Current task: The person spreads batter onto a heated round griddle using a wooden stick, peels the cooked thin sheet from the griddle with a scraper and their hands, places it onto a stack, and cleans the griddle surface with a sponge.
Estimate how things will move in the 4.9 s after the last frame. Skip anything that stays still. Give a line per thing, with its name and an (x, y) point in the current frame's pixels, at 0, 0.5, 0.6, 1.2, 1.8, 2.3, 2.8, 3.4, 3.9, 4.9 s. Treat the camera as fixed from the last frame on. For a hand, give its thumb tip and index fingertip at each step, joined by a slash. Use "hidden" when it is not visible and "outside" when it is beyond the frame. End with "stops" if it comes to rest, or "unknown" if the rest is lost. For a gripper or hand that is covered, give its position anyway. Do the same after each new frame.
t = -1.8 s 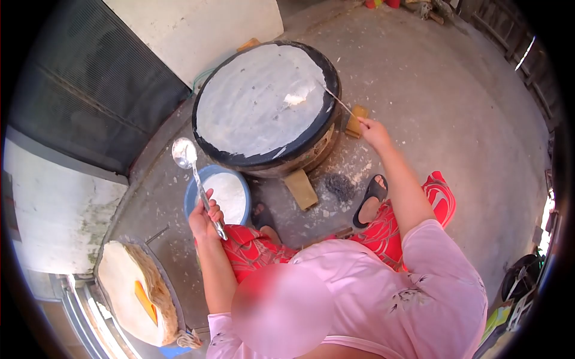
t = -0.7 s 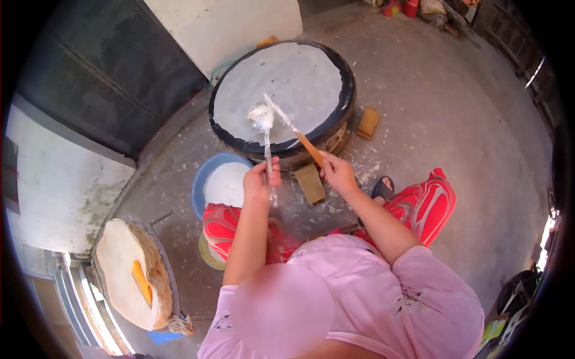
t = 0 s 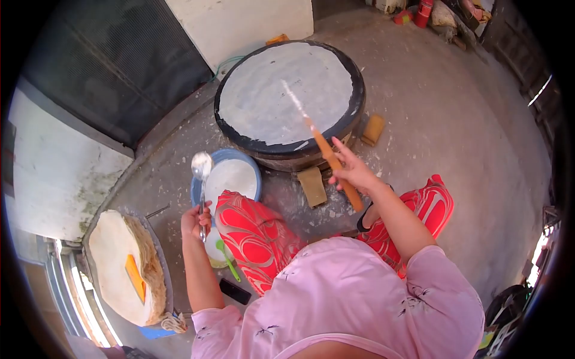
metal ladle: (202, 187) (231, 189) stops
long wooden spreading stick: (322, 142) (329, 122) (327, 118) (307, 118) (300, 107) (299, 99) (286, 80) (290, 94) (301, 81) (339, 125)
left hand: (197, 204)/(210, 201) (220, 212)/(229, 206) (219, 215)/(227, 208) (227, 228)/(235, 224) (208, 224)/(211, 221) (223, 220)/(209, 206) unknown
right hand: (336, 170)/(333, 146) (337, 135)/(335, 123) (337, 132)/(334, 122) (322, 126)/(317, 121) (326, 121)/(321, 114) (312, 113)/(308, 105) (293, 89)/(290, 91) (303, 100)/(299, 94) (309, 94)/(311, 93) (355, 147)/(352, 137)

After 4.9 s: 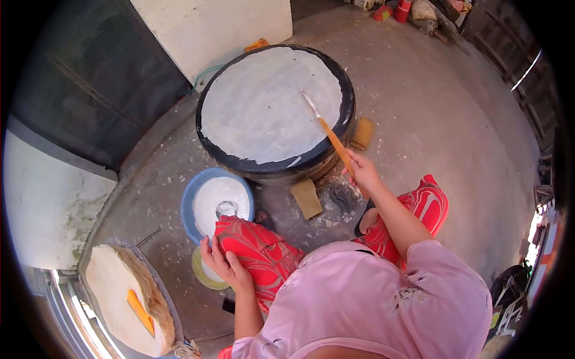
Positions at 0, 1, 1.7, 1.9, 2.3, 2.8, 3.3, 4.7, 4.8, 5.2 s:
long wooden spreading stick: (332, 137) (350, 157) (295, 158) (301, 171) (289, 174) (202, 242) (213, 258) (217, 259) (218, 257) (198, 212)
green plastic brush: (198, 265) (198, 265) (198, 265) (205, 269) (211, 272) (216, 274) (221, 269) (224, 267) (221, 269) (217, 272)
left hand: (228, 252)/(216, 238) (233, 254)/(219, 239) (207, 263)/(201, 249) (204, 263)/(198, 252) (204, 262)/(200, 255) (238, 279)/(229, 282) (237, 288)/(242, 287) (235, 283)/(241, 283) (232, 281)/(238, 281) (220, 282)/(210, 284)
right hand: (351, 160)/(347, 149) (358, 186)/(356, 174) (322, 188)/(317, 177) (333, 205)/(331, 193) (325, 205)/(321, 196) (221, 239)/(209, 233) (219, 255)/(220, 252) (221, 255)/(219, 256) (221, 252)/(219, 252) (212, 210)/(204, 207)

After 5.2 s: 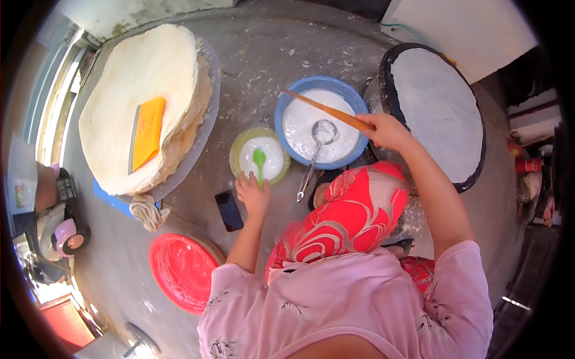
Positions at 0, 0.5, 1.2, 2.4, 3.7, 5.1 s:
long wooden spreading stick: (334, 113) (351, 123) (350, 134) stops
orange scraper with metal blade: (146, 134) (152, 120) (126, 114) (489, 143) (476, 184) (481, 179)
left hand: (263, 182)/(250, 175) (153, 135)/(139, 136) (120, 118)/(113, 117) (465, 176)/(466, 166) (469, 152)/(466, 148) (383, 172)/(381, 153)
right hand: (367, 134)/(357, 121) (360, 162)/(355, 157) (386, 197)/(383, 189) (492, 156)/(493, 154) (485, 197)/(485, 185) (487, 183)/(493, 184)

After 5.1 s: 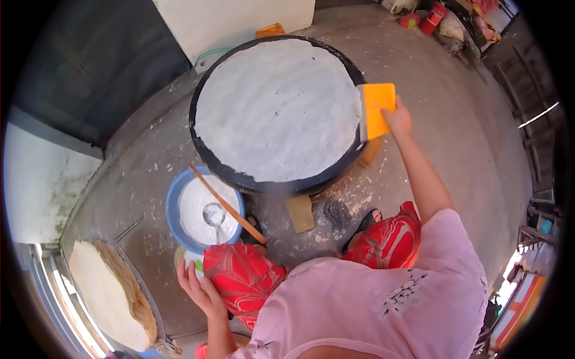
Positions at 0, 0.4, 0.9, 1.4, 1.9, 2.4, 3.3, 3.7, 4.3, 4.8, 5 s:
orange scraper with metal blade: (377, 110) (346, 56) (272, 30) (177, 122) (343, 57) (356, 160) (203, 173) (187, 91) (294, 205) (245, 179) (243, 150)
large thin round crepe: (278, 109) (278, 109) (278, 109) (278, 109) (278, 109) (278, 109) (278, 109) (281, 98) (274, 107) (276, 93) (277, 94)
left hand: (201, 278)/(192, 264) (213, 253)/(198, 236) (199, 226)/(191, 217) (200, 241)/(192, 230) (201, 275)/(193, 261) (202, 283)/(195, 269) (199, 281)/(192, 265) (194, 276)/(188, 260) (240, 175)/(244, 159) (244, 134)/(242, 131) (248, 121)/(247, 118)
right hand: (387, 108)/(396, 99) (357, 55)/(362, 40) (280, 25)/(273, 14) (182, 110)/(167, 113) (349, 59)/(358, 50) (359, 165)/(371, 155) (218, 180)/(213, 176) (190, 88)/(194, 82) (320, 215)/(306, 205) (257, 185)/(249, 179) (249, 165)/(246, 159)

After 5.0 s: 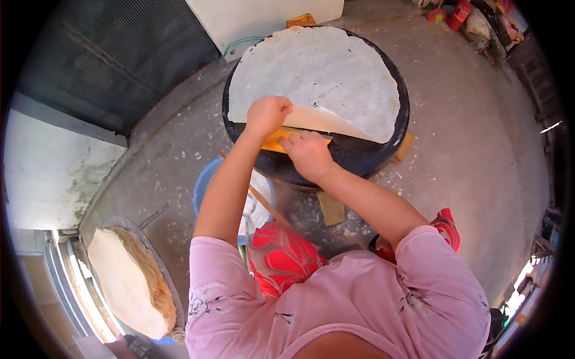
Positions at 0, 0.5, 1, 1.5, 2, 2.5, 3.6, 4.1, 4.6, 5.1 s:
orange scraper with metal blade: (284, 140) (281, 128) (326, 208) (342, 216) (343, 225) (345, 224) (327, 155) (94, 181) (157, 302) (226, 193)
large thin round crepe: (314, 84) (321, 78) (310, 91) (323, 84) (326, 95) (319, 96) (191, 141) (114, 166) (113, 299) (129, 283)
left hand: (289, 111)/(287, 108) (302, 90)/(304, 88) (277, 150)/(285, 138) (298, 147)/(307, 140) (298, 165)/(301, 143) (261, 126)/(259, 129) (102, 160)/(100, 154) (59, 223)/(59, 218) (143, 340)/(135, 335) (157, 336)/(154, 331)
right hand: (291, 156)/(287, 150) (281, 134)/(280, 128) (348, 221)/(340, 203) (361, 228)/(355, 214) (364, 235)/(356, 222) (365, 233)/(358, 220) (331, 92)/(342, 50) (33, 172)/(35, 162) (124, 288)/(112, 286) (196, 167)/(188, 149)

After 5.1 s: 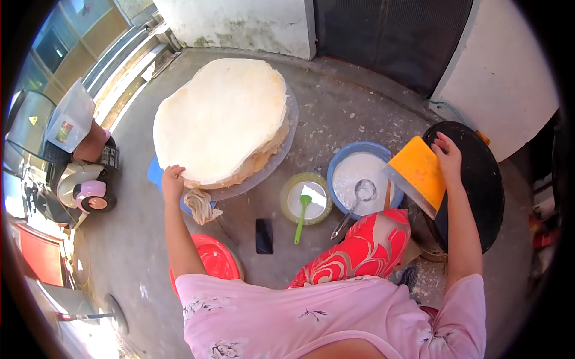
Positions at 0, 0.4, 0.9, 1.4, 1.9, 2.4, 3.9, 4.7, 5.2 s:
orange scraper with metal blade: (416, 175) (407, 147) (267, 83) (249, 84) (250, 88) stops
steel wool scouring sponge: (409, 276) (409, 276) (409, 276) hidden hidden hidden (409, 276) (464, 212) (499, 191)
left hand: (178, 175)/(182, 169) (285, 187)/(281, 156) (257, 101)/(259, 101) (242, 95)/(244, 95) (214, 141)/(199, 139) (211, 150)/(195, 146) (387, 257)/(386, 209) (388, 254)/(389, 210) (359, 240)/(355, 205)
right hand: (434, 146)/(438, 134) (424, 149)/(412, 148) (396, 161)/(391, 156) (418, 203)/(416, 200) (411, 217)/(408, 215) (411, 237)/(407, 236) (404, 285)/(406, 285) (469, 222)/(471, 212) (497, 185)/(497, 185)

